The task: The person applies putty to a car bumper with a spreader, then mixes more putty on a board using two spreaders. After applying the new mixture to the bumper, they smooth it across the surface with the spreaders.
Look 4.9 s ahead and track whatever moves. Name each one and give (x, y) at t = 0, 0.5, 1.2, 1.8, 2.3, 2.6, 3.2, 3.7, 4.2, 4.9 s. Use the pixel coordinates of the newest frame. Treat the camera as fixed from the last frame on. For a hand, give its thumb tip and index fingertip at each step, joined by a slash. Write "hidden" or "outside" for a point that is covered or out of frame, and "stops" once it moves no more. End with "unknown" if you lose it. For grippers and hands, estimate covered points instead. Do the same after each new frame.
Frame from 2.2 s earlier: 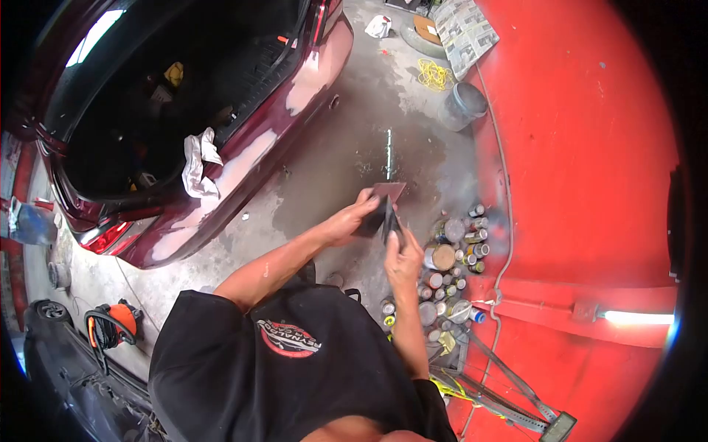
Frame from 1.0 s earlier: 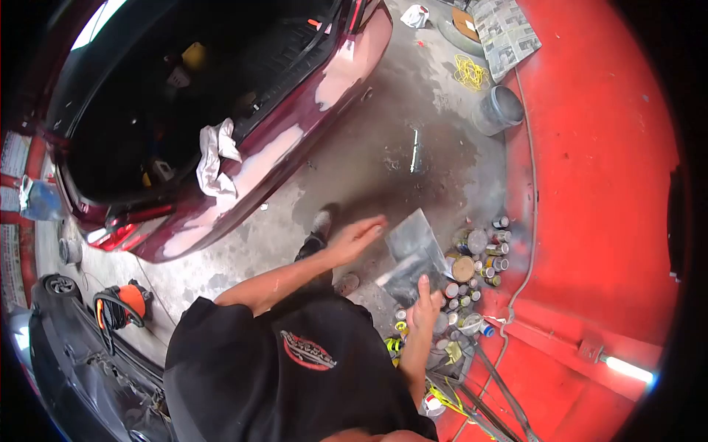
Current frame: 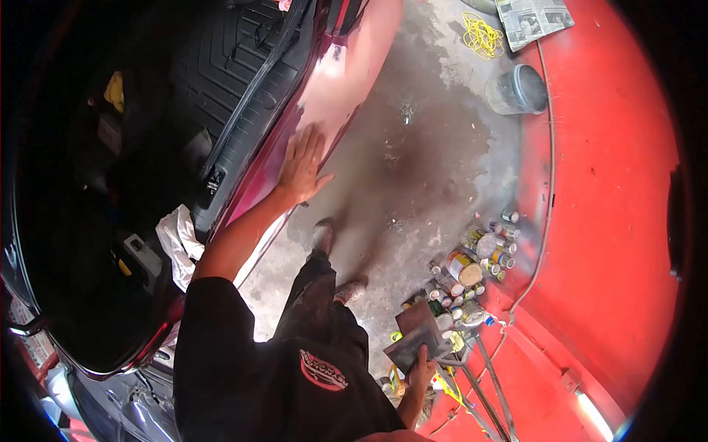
small metal spreader: (416, 319) (438, 354) (476, 417) (463, 420) (452, 416) (445, 412) (463, 423) (446, 412) (462, 361) (522, 138)
wide metal spreader: (414, 348) (418, 350) (450, 429) (491, 415) (482, 399) (442, 401) (460, 397) (472, 391) (487, 360) (574, 199)
left hand: (331, 176)/(321, 135) (363, 338)/(362, 315) (468, 425)/(481, 407) (456, 426)/(473, 411) (446, 417)/(451, 410) (449, 412)/(457, 407) (449, 426)/(463, 425) (440, 413)/(454, 410) (466, 359)/(462, 368) (520, 130)/(523, 134)
right hand: (424, 347)/(422, 345) (440, 355)/(431, 348) (450, 434)/(462, 426) (494, 422)/(495, 407) (495, 404)/(494, 393) (466, 397)/(463, 393) (477, 397)/(475, 388) (477, 394)/(475, 386) (483, 370)/(489, 368) (571, 211)/(585, 193)

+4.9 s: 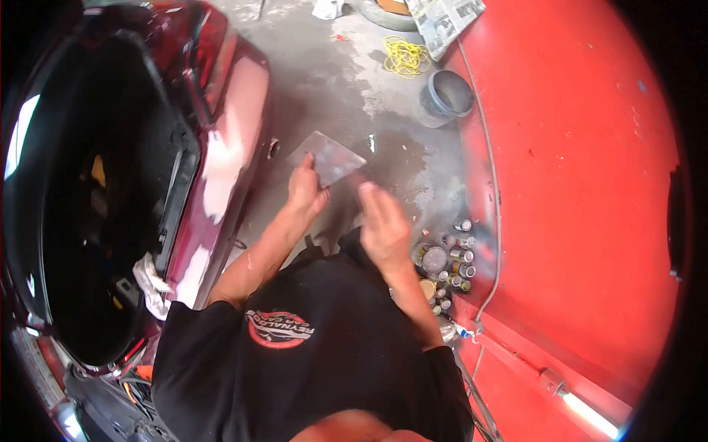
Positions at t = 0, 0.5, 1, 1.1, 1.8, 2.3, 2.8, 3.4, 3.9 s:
small metal spreader: (327, 159) (344, 33) outside outside outside outside outside outside outside
wide metal spreader: (361, 197) (384, 43) outside outside outside outside outside outside outside
left hand: (317, 155)/(331, 154) (327, 29)/(337, 27) outside outside outside outside outside outside outside
right hand: (373, 209)/(369, 186) (394, 55)/(388, 33) outside outside outside outside outside outside outside

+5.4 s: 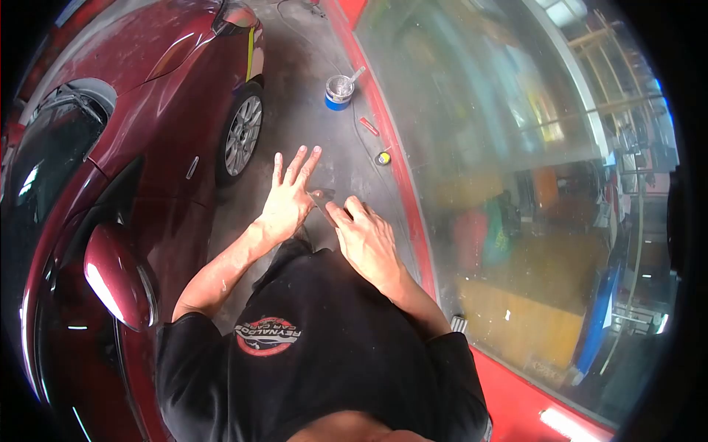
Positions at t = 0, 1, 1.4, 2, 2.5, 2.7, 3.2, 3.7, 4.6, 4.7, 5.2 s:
small metal spreader: (315, 196) (336, 82) (316, 57) (331, 93) (312, 98) (313, 93) (322, 87) (331, 84) (328, 80) (327, 81) (322, 80)
wide metal spreader: (326, 212) (374, 67) (352, 38) (336, 91) (309, 85) (307, 80) (309, 83) (323, 73) (323, 69) (322, 69) (318, 68)
long metal stir stick: (352, 78) (352, 78) (352, 78) (352, 78) (352, 77) (343, 81) (363, 83) (366, 82) (356, 81) (363, 78) (352, 83)
left hand: (310, 202)/(312, 195) (330, 83)/(325, 80) (321, 53)/(330, 53) (325, 89)/(328, 93) (308, 94)/(311, 96) (309, 88)/(311, 90) (318, 82)/(321, 84) (326, 77)/(330, 80) (323, 75)/(328, 77) (322, 75)/(326, 77) (316, 75)/(321, 77)
right hand: (340, 225)/(334, 207) (382, 51)/(376, 60) (362, 41)/(361, 38) (352, 94)/(343, 98) (355, 69)/(356, 74) (342, 77)/(344, 80) (375, 80)/(374, 81) (389, 80)/(389, 81) (375, 96)/(377, 91) (385, 92)/(388, 87) (361, 81)/(360, 81)

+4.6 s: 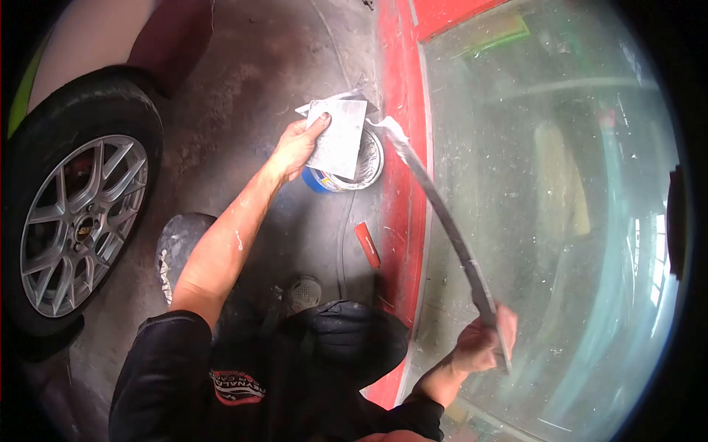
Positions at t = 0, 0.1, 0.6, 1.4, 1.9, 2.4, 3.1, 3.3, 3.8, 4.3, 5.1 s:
small metal spreader: (335, 137) (332, 137) (319, 133) (314, 130) (304, 126) (333, 139) (321, 131) (312, 126) (323, 156) (337, 193) (341, 208)
wide metal spreader: (338, 97) (333, 96) (325, 88) (304, 94) (288, 93) (334, 99) (323, 93) (345, 92) (343, 107) (345, 146) (343, 157)
long metal stir stick: (451, 230) (471, 227) (405, 187) (454, 206) (424, 181) (448, 205) (432, 188) (397, 146) stops
left hand: (328, 116)/(338, 126) (324, 116)/(335, 124) (310, 112)/(322, 122) (308, 112)/(317, 119) (299, 109)/(309, 118) (325, 122)/(335, 128) (315, 115)/(323, 120) (302, 107)/(310, 113) (315, 134)/(325, 144) (338, 167)/(344, 179) (343, 183)/(346, 194)
right hand: (490, 345)/(493, 307) (516, 335)/(518, 300) (429, 193)/(423, 187) (512, 232)/(500, 221) (457, 182)/(448, 176) (509, 226)/(494, 217) (464, 192)/(463, 186) (394, 194)/(398, 192) (358, 247)/(364, 242) (388, 231)/(369, 230) (369, 239)/(363, 237)

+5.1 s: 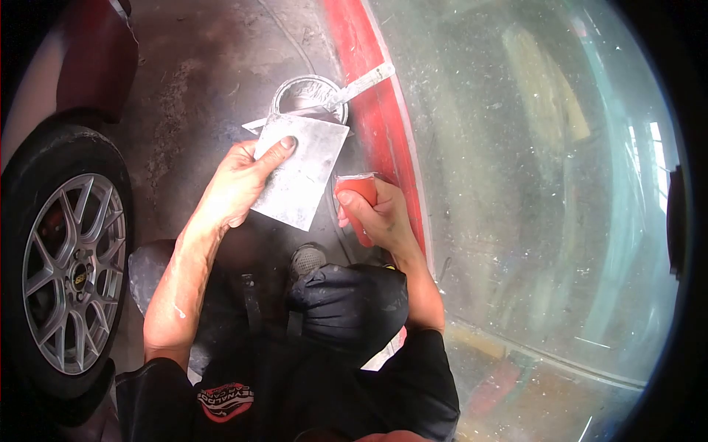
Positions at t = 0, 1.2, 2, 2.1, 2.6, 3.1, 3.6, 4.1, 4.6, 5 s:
small metal spreader: (299, 170) (302, 176) (309, 174) (311, 175) (310, 179) (279, 146) (245, 122) (297, 160) (291, 181) (294, 186)
wide metal spreader: (285, 115) (301, 120) (310, 117) (312, 119) (315, 125) (272, 93) (241, 73) (299, 112) (294, 126) (300, 128)
red hardener tube: (357, 203) (367, 186) (359, 198) (359, 198) (354, 195) (351, 203) (343, 205) (351, 185) (347, 192) (345, 195)
left hand: (291, 142)/(302, 153) (297, 148)/(306, 161) (305, 148)/(310, 161) (307, 149)/(311, 163) (305, 154)/(310, 168) (269, 127)/(283, 139) (230, 109)/(245, 113) (287, 137)/(300, 152) (282, 153)/(294, 167) (284, 157)/(297, 170)
right hand: (342, 195)/(337, 194) (357, 181)/(353, 177) (346, 194)/(340, 195) (346, 195)/(340, 194) (343, 195)/(339, 192) (342, 204)/(348, 196) (341, 204)/(338, 200) (340, 183)/(334, 189) (333, 196)/(325, 194) (336, 193)/(332, 191)

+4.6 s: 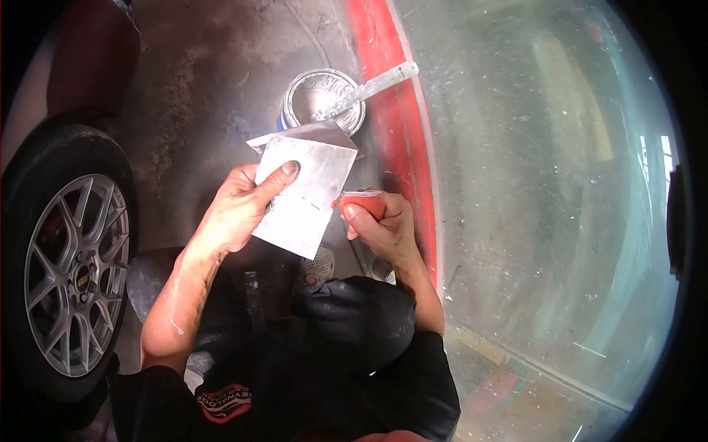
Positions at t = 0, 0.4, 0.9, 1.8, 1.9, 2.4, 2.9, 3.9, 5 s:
small metal spreader: (302, 194) (305, 200) (270, 156) hidden hidden hidden hidden hidden hidden
wide metal spreader: (306, 133) (313, 135) (245, 97) hidden hidden hidden hidden hidden hidden
left hand: (292, 165)/(306, 178) (295, 169)/(309, 181) (254, 140)/(270, 152) unknown
right hand: (347, 209)/(339, 207) (350, 205)/(346, 202) (349, 212)/(354, 197) unknown

